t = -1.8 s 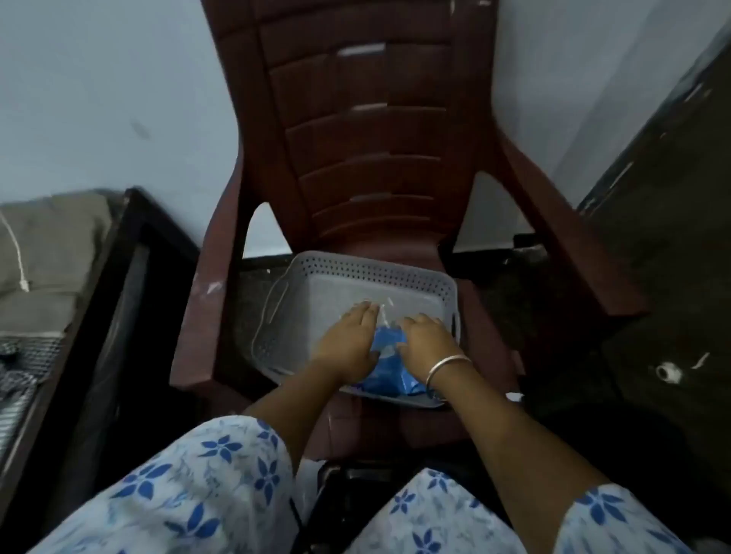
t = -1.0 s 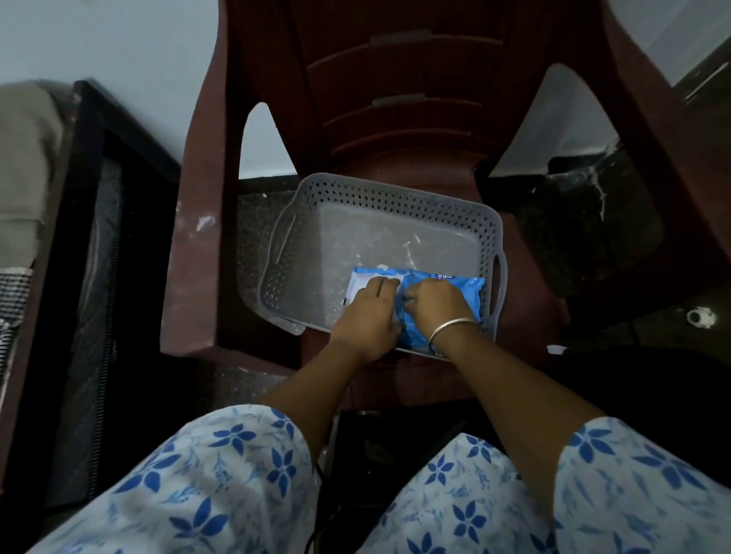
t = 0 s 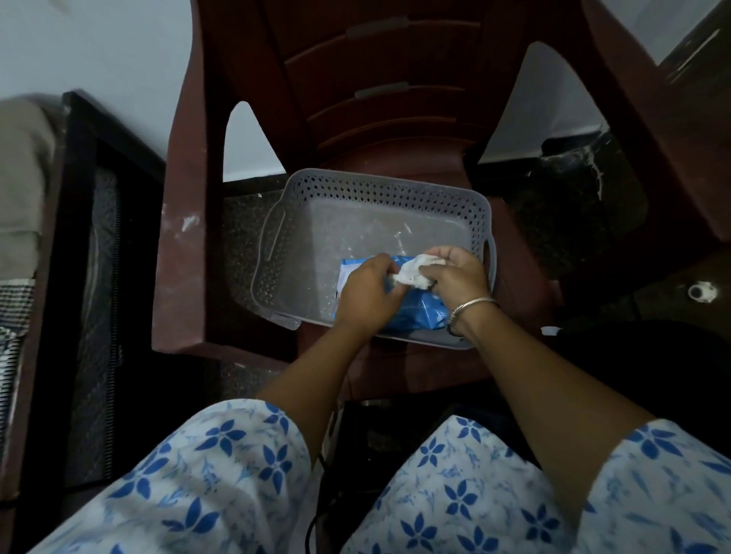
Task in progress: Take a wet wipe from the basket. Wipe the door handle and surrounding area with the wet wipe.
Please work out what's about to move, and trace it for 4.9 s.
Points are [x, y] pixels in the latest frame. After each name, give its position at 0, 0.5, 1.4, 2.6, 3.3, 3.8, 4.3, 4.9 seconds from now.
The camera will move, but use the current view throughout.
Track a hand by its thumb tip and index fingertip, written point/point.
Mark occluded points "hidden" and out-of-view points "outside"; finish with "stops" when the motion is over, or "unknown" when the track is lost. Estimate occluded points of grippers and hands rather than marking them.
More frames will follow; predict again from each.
white wet wipe: [416, 271] [486, 238] hidden hidden hidden hidden hidden hidden
blue wet wipe packet: [400, 296] [421, 303] hidden hidden hidden hidden hidden hidden
left hand: [409, 279]/[398, 275] [445, 236]/[469, 225] unknown
right hand: [421, 268]/[423, 255] [514, 238]/[512, 232] unknown

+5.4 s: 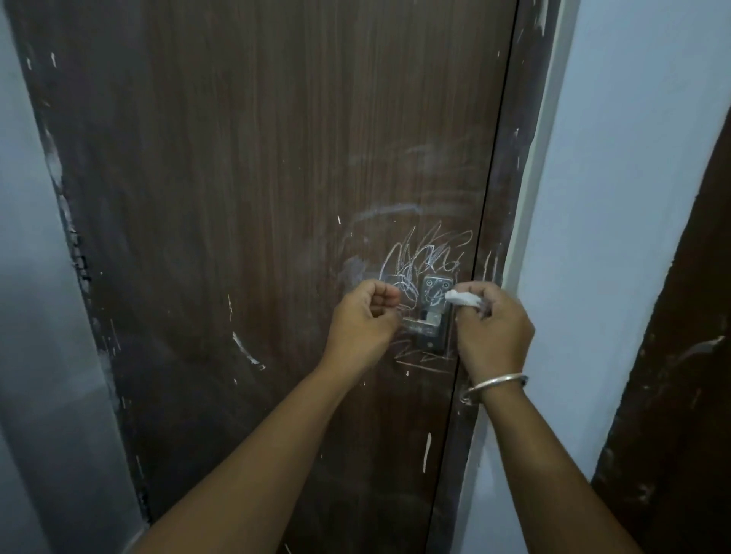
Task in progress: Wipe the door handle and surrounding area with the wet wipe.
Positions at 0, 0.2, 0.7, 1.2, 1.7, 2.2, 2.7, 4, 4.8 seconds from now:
white wet wipe: [463, 299] [439, 274] [428, 275] [421, 277] [439, 276] [455, 288] [453, 313] [428, 355] [406, 361]
left hand: [398, 313]/[403, 295] [383, 299]/[394, 279] [365, 280]/[397, 229] [367, 282]/[397, 231] [369, 281]/[396, 231] [370, 283]/[395, 232] [367, 285]/[396, 234] [368, 286]/[395, 234] [386, 359]/[388, 346]
right hand: [462, 295]/[453, 286] [455, 287]/[449, 268] [442, 281]/[442, 271] [434, 286]/[436, 277] [446, 283]/[455, 275] [460, 290]/[458, 280] [457, 314]/[454, 302] [419, 353]/[427, 347] [401, 369]/[421, 365]

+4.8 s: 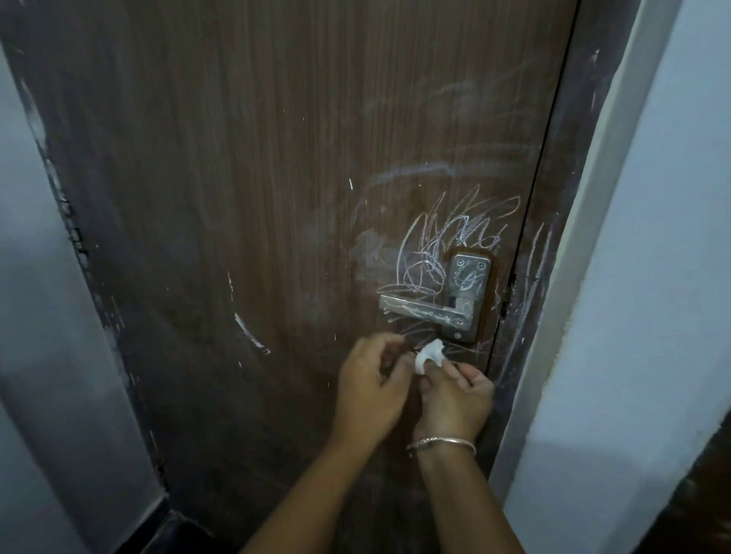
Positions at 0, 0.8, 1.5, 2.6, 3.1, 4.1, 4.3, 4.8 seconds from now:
white wet wipe: [429, 355] [401, 243] [442, 289] [431, 324] [435, 331] [485, 341] [502, 305] [498, 271]
left hand: [406, 354]/[408, 338] [401, 258]/[404, 252] [438, 260]/[453, 268] [448, 252]/[442, 306] [412, 237]/[429, 290] [413, 238]/[431, 278] [408, 240]/[428, 263] [405, 232]/[413, 221]
right hand: [422, 364]/[447, 361] [478, 339]/[501, 318] [468, 337]/[500, 313] [418, 317]/[419, 322] [424, 322]/[426, 325] [489, 349]/[490, 340] [499, 308]/[507, 321] [490, 272]/[494, 258]

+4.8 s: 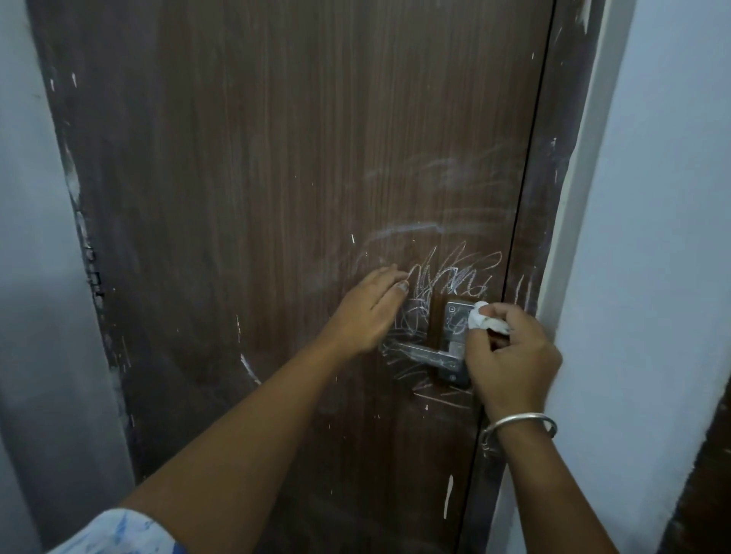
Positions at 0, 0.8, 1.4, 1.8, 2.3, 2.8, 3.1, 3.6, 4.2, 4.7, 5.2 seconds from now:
white wet wipe: [484, 319] [452, 309] [473, 314] [461, 317] [446, 323] [442, 333] [453, 332] [466, 333] [472, 342] [473, 349] [434, 377]
left hand: [401, 283]/[408, 272] [369, 326]/[395, 275] [376, 336]/[395, 280] stops
right hand: [477, 320]/[480, 307] [457, 319]/[456, 310] [479, 325]/[478, 317] [468, 329]/[465, 322] [453, 334]/[452, 326] [447, 324]/[441, 323] [456, 326]/[453, 321] [472, 331]/[469, 327] [477, 346]/[472, 332] [474, 355]/[472, 338] [425, 384]/[441, 382]

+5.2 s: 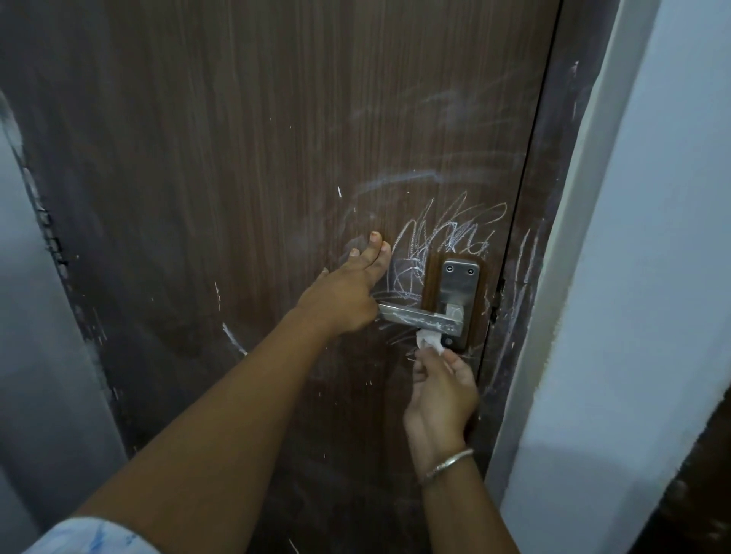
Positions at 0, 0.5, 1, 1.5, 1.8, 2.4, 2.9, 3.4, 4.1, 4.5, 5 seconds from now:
white wet wipe: [429, 340] [426, 335] [441, 335] [468, 339] [452, 345] [458, 358] [478, 304] [479, 322] [472, 327] [459, 295] [449, 282]
right hand: [420, 348]/[437, 346] [424, 331]/[442, 345] [442, 334]/[466, 337] [477, 342]/[488, 346] [454, 344]/[465, 344] [458, 355]/[470, 350] [478, 308]/[484, 284] [471, 329]/[479, 308] [471, 333]/[471, 314] [478, 296]/[467, 291] [462, 288]/[450, 269]

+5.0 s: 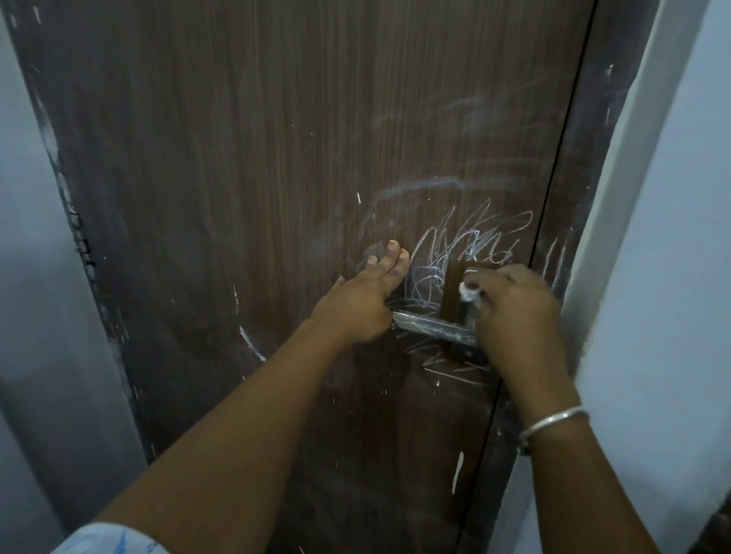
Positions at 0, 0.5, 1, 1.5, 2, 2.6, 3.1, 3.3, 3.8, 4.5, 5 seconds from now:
white wet wipe: [469, 292] [470, 315] [479, 325] [472, 320] [470, 332] [487, 341] [473, 350] [478, 345] [469, 348] [484, 342] [449, 349]
right hand: [483, 299]/[471, 279] [487, 312]/[465, 303] [489, 321]/[464, 318] [485, 320]/[457, 314] [480, 327]/[452, 324] [470, 348]/[483, 332] [464, 354]/[476, 338] [461, 345]/[476, 333] [462, 352]/[480, 339] [497, 341]/[503, 318] [450, 359]/[461, 346]

